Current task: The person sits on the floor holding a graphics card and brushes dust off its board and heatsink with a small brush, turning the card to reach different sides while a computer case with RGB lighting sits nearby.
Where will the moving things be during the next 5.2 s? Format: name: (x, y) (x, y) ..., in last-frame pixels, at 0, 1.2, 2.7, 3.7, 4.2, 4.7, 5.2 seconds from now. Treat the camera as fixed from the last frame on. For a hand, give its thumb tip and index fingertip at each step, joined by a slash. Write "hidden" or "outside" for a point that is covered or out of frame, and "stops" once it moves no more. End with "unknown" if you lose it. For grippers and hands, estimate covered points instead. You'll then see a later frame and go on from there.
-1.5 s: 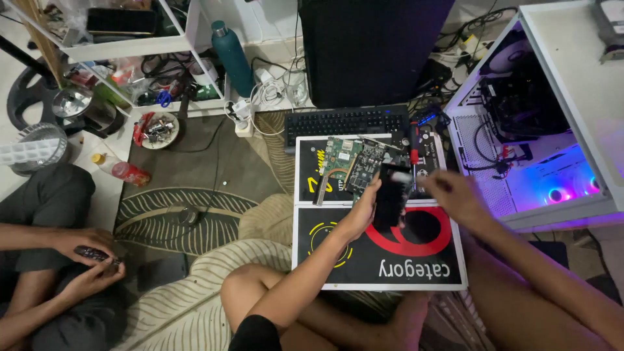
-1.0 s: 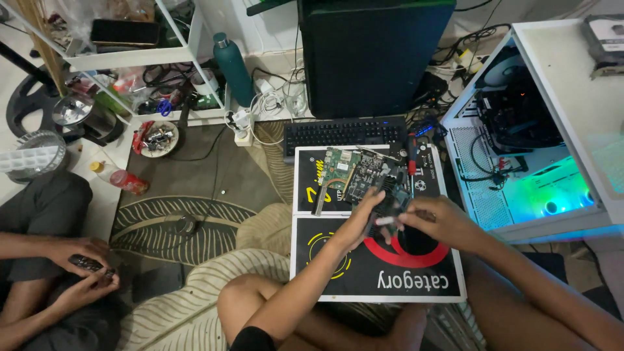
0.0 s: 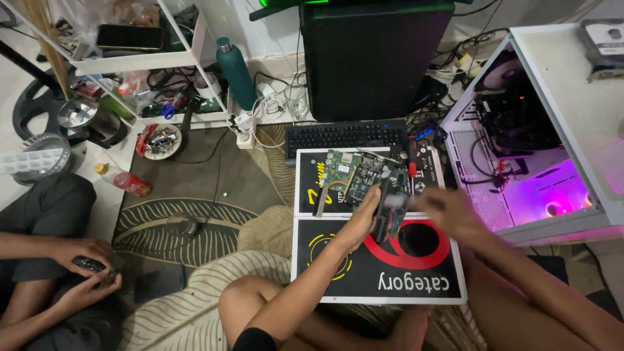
toothbrush: (406, 203) (397, 221) (397, 234) (412, 189) (406, 207) (432, 179) (415, 192)
right hand: (419, 207)/(418, 209) (406, 220)/(406, 225) (403, 230)/(408, 237) (424, 195)/(423, 195) (418, 206)/(419, 211) (436, 182)/(444, 190) (421, 195)/(424, 201)

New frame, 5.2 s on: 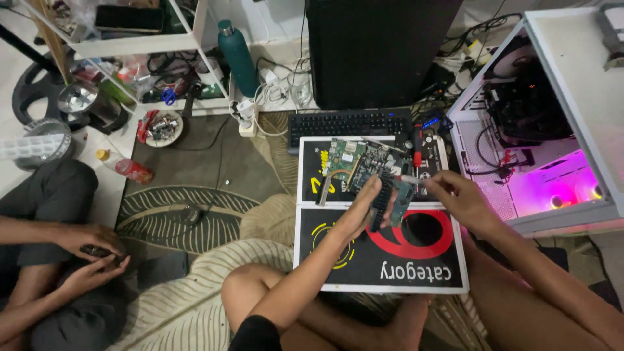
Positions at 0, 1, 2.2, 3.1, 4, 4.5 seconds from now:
graphics card with black heatsink: (392, 202) (389, 202) (386, 198) (388, 198) (418, 211) (428, 204)
toothbrush: (420, 181) (400, 213) (405, 198) (396, 209) (434, 205) (440, 198)
left hand: (379, 179)/(390, 174) (375, 166)/(391, 175) (369, 168)/(392, 189) (374, 171)/(394, 185) (395, 181)/(420, 188) (428, 177)/(417, 173)
right hand: (426, 185)/(429, 190) (408, 208)/(418, 217) (419, 203)/(419, 205) (401, 211)/(410, 208) (437, 205)/(450, 202) (444, 197)/(461, 198)

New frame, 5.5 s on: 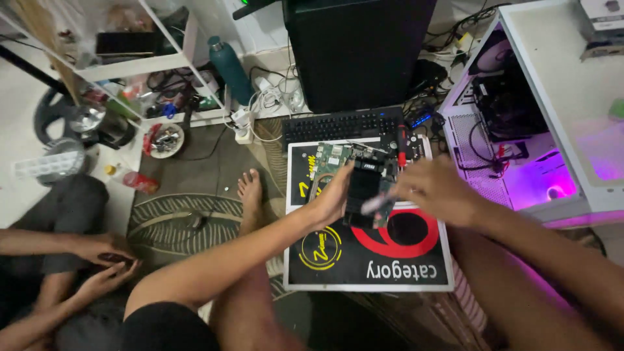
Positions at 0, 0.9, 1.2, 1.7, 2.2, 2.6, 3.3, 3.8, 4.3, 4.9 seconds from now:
graphics card with black heatsink: (370, 195) (356, 182) (364, 185) (367, 179) (364, 179) (362, 169) (359, 172) (363, 171) (369, 175) (364, 179)
toothbrush: (385, 199) (370, 179) (382, 171) (384, 184) (379, 177) (377, 178) (374, 178) (382, 169) (385, 172) (394, 163)
left hand: (354, 157)/(378, 169) (346, 144)/(373, 163) (353, 148)/(381, 170) (346, 135)/(377, 157) (343, 137)/(375, 159) (343, 125)/(371, 145) (332, 132)/(363, 143) (336, 126)/(367, 142) (356, 138)/(380, 158) (341, 142)/(371, 166)
right hand: (396, 194)/(403, 194) (375, 179)/(393, 170) (389, 169)/(409, 167) (397, 185)/(401, 182) (391, 174)/(399, 184) (389, 171)/(395, 182) (387, 171)/(396, 184) (398, 165)/(406, 176) (397, 166)/(402, 178) (405, 158)/(413, 170)

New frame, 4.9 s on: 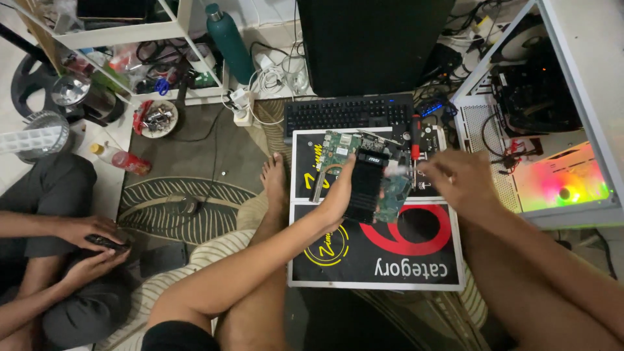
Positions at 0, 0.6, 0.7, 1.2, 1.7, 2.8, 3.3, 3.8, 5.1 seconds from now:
toothbrush: (409, 170) (395, 191) (394, 192) (392, 208) (390, 196) (389, 200) (393, 183) (409, 164) (401, 170)
left hand: (350, 149)/(382, 173) (363, 155)/(386, 172) (364, 156)/(382, 170) (363, 153)/(381, 175) (375, 151)/(384, 156) (376, 150)/(386, 166) (365, 151)/(374, 166) (364, 152)/(381, 180) (368, 152)/(382, 167)
right hand: (422, 164)/(430, 176) (406, 187)/(414, 193) (405, 188)/(413, 191) (399, 204)/(411, 192) (395, 197)/(416, 178) (396, 196)/(410, 182) (403, 177)/(408, 182) (415, 164)/(424, 166) (414, 169)/(420, 176)

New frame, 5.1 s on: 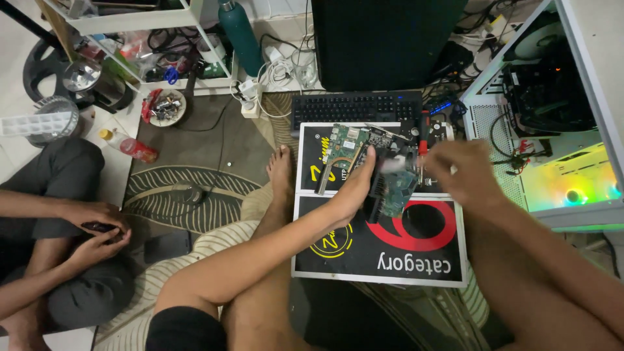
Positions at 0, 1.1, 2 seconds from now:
toothbrush: (409, 164) (408, 163) (417, 154)
left hand: (376, 143)/(388, 160) (373, 144)/(383, 151) (367, 139)/(382, 172)

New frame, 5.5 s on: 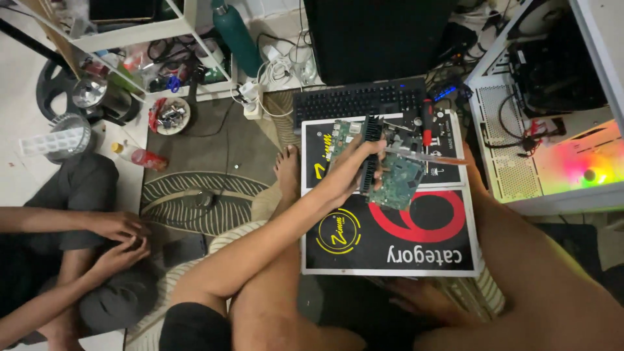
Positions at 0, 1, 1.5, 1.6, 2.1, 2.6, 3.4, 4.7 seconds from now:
toothbrush: (421, 157) (425, 177) (426, 172) (425, 171) (438, 172) (409, 147) (416, 141) (386, 149)
left hand: (382, 142)/(380, 138) (385, 161)/(383, 158) (386, 157)/(382, 147) (386, 155)/(383, 147) (395, 154)/(394, 153) (387, 148)/(383, 132) (359, 117)/(384, 140) (361, 119)/(374, 126)

